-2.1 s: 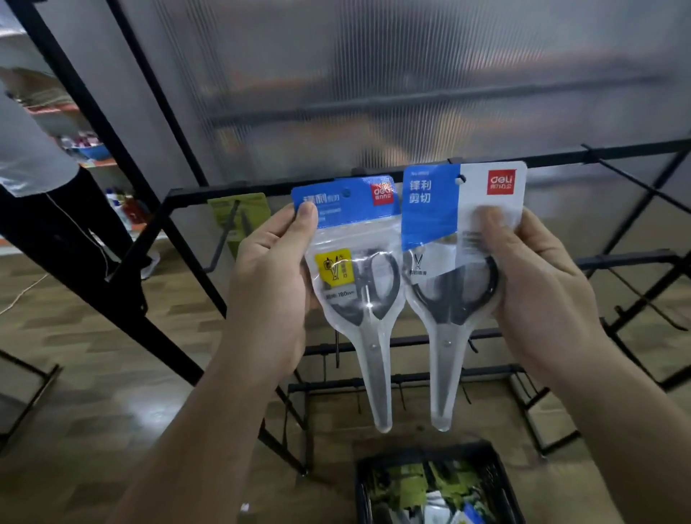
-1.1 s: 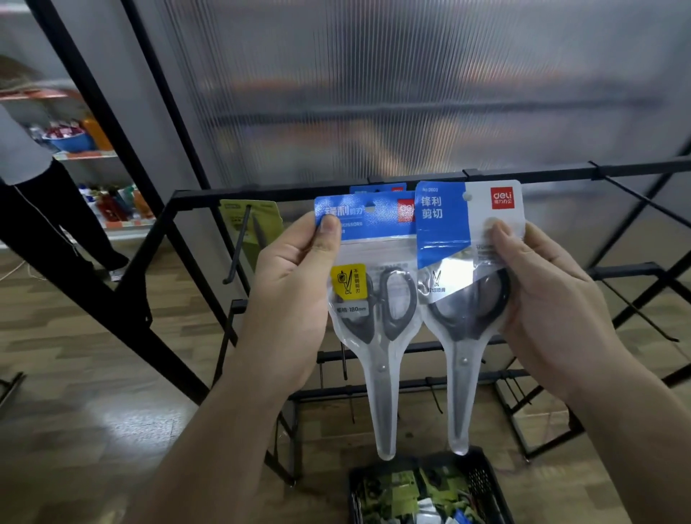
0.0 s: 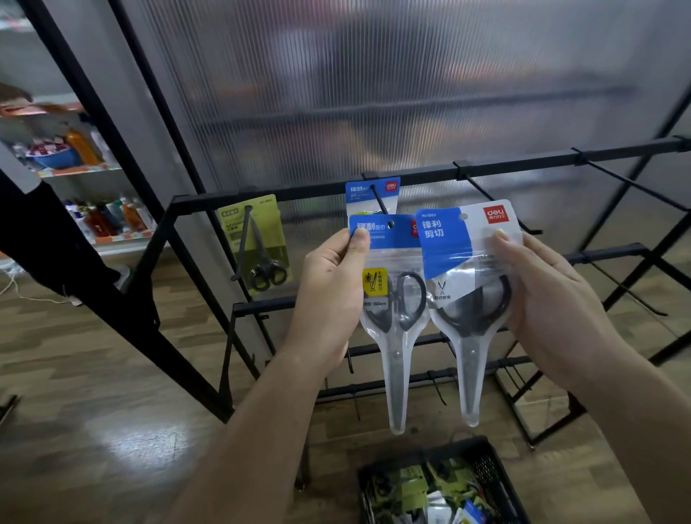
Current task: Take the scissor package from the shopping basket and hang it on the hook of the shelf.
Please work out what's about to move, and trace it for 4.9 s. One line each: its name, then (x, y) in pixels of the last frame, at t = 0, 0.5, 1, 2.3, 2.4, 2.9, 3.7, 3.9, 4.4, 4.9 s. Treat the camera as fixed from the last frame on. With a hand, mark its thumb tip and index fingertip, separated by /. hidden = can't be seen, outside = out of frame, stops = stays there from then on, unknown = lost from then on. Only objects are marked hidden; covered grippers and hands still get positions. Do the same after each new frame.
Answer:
blue-topped scissors pack with yellow sticker: (391, 300) (403, 293) (401, 305) (369, 225) stops
blue-and-white scissors pack: (470, 294) (500, 291) (533, 295) (597, 291) (600, 297) (614, 289) (605, 288) (610, 281) (583, 279) (490, 210)
left hand: (362, 227)/(392, 232) (380, 230)/(402, 239) (379, 254)/(398, 261) (420, 278)/(422, 273) (437, 288)/(439, 282) (499, 310)/(502, 302) (492, 318)/(492, 315) (488, 325)/(490, 325) (506, 323)/(507, 323) (507, 333)/(504, 331)
right hand: (494, 236)/(469, 239) (517, 244)/(487, 244) (542, 253)/(510, 256) (577, 249)/(563, 253) (572, 241)/(554, 253) (565, 231)/(547, 245) (550, 240)/(555, 259) (550, 234)/(562, 253) (534, 226)/(533, 248) (480, 174)/(478, 195)

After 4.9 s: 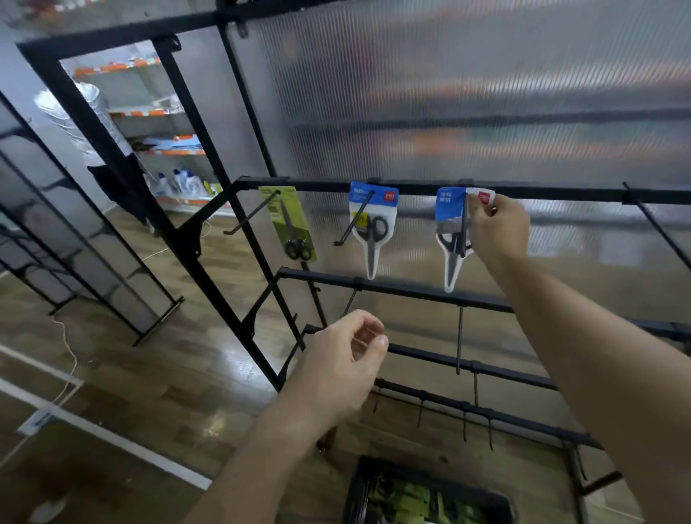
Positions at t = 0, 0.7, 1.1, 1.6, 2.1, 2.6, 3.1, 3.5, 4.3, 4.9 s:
left hand: (383, 332)/(386, 331) (356, 398)/(367, 361) (361, 454)/(379, 417) (371, 523)/(376, 484) outside outside outside outside outside outside
right hand: (475, 194)/(469, 215) (403, 461)/(445, 411) (414, 522)/(464, 473) outside outside outside outside outside outside outside

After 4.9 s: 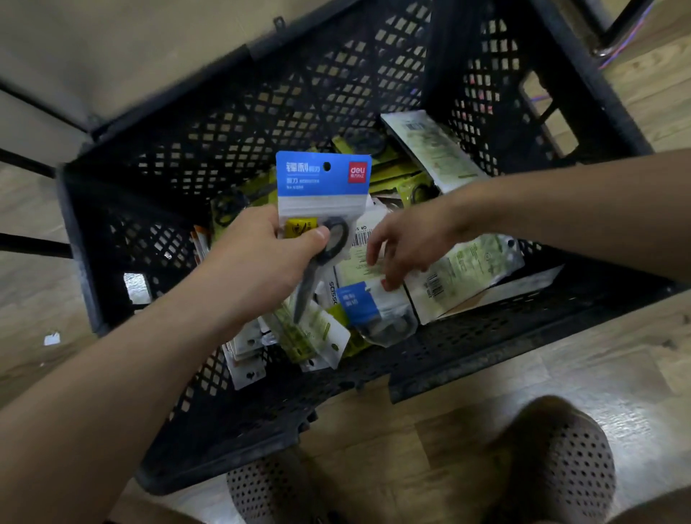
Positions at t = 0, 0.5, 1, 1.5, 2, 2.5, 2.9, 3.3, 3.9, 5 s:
blue-topped scissors pack with yellow sticker: (320, 227) (283, 183) (265, 191) (251, 190) (256, 189) (265, 201) (262, 200) outside hidden hidden
blue-and-white scissors pack: (376, 308) (364, 258) (367, 203) (352, 184) (352, 173) (350, 173) (346, 172) outside hidden hidden
left hand: (332, 223)/(339, 222) (298, 182)/(307, 168) (277, 187)/(276, 156) (259, 183)/(269, 163) (261, 171)/(269, 155) (261, 205)/(271, 166) (267, 221)/(270, 158) (141, 21)/outside unknown
right hand: (382, 289)/(374, 272) (369, 228)/(370, 235) (363, 187)/(351, 176) (350, 166)/(337, 151) (347, 153)/(336, 143) (345, 153)/(333, 140) (344, 154)/(332, 141) outside unknown

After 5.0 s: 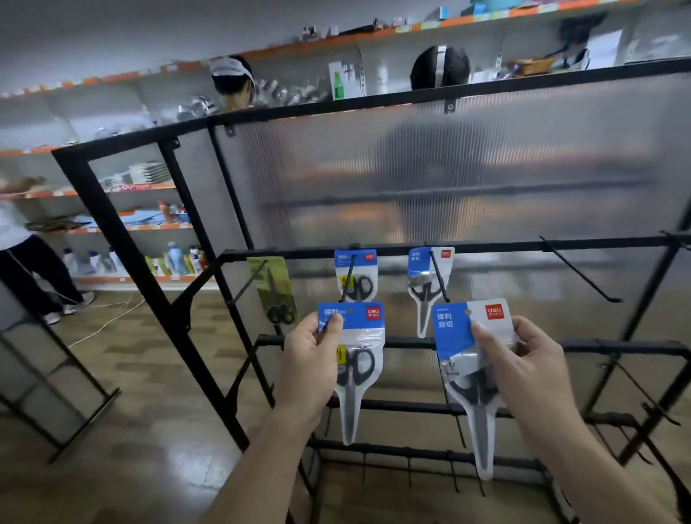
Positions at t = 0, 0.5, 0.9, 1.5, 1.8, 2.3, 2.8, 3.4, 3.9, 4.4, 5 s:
blue-topped scissors pack with yellow sticker: (352, 359) (342, 344) (349, 341) (347, 342) (351, 308) (359, 283) stops
blue-and-white scissors pack: (475, 373) (453, 375) (459, 372) (453, 372) (455, 365) (465, 364) (452, 355) (433, 285) stops
left hand: (336, 314)/(349, 321) (326, 303)/(336, 315) (332, 300)/(342, 311) (333, 301)/(342, 307) (340, 277)/(346, 291) (345, 257)/(344, 280) (346, 290)/(339, 291) (319, 335)/(319, 320) (409, 345)/(416, 324) (522, 437)/(515, 398) outside/(419, 520)
right hand: (475, 324)/(474, 329) (451, 326)/(449, 331) (449, 321)/(451, 326) (444, 324)/(445, 327) (450, 315)/(451, 321) (457, 307)/(458, 319) (447, 303)/(449, 314) (429, 264)/(433, 279) (453, 343)/(462, 323) (568, 477)/(577, 441) outside

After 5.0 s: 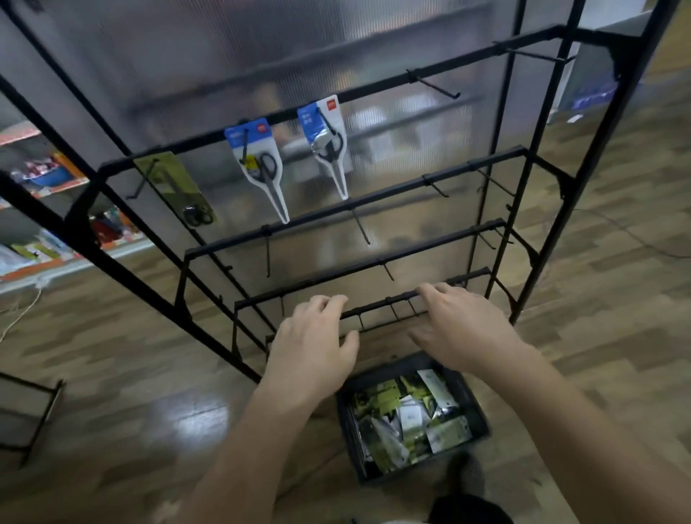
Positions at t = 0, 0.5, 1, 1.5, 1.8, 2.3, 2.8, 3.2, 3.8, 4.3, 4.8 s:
white-backed pack with barcode: (389, 441) (389, 441) (389, 441) (389, 441) (389, 441) (389, 441) (386, 439) (386, 437) (395, 409) (375, 317) (314, 274)
green scissors pack: hidden hidden hidden hidden hidden (369, 421) (369, 431) (375, 437) (398, 405) (379, 292) (360, 250)
left hand: (355, 320)/(347, 290) (324, 409)/(313, 367) (382, 386)/(364, 349) (389, 383)/(375, 355) (370, 389)/(363, 373) (377, 437)/(374, 434) (380, 439)/(377, 429) (387, 437)/(370, 439) (395, 400)/(403, 402) (359, 297)/(383, 306) (290, 257)/(307, 254)
right hand: (408, 322)/(416, 292) (392, 392)/(395, 344) (444, 381)/(440, 344) (448, 382)/(443, 349) (434, 392)/(435, 366) (418, 437)/(418, 431) (400, 454)/(403, 455) (398, 449)/(402, 447) (391, 395)/(393, 392) (376, 301)/(391, 291) (340, 224)/(355, 253)

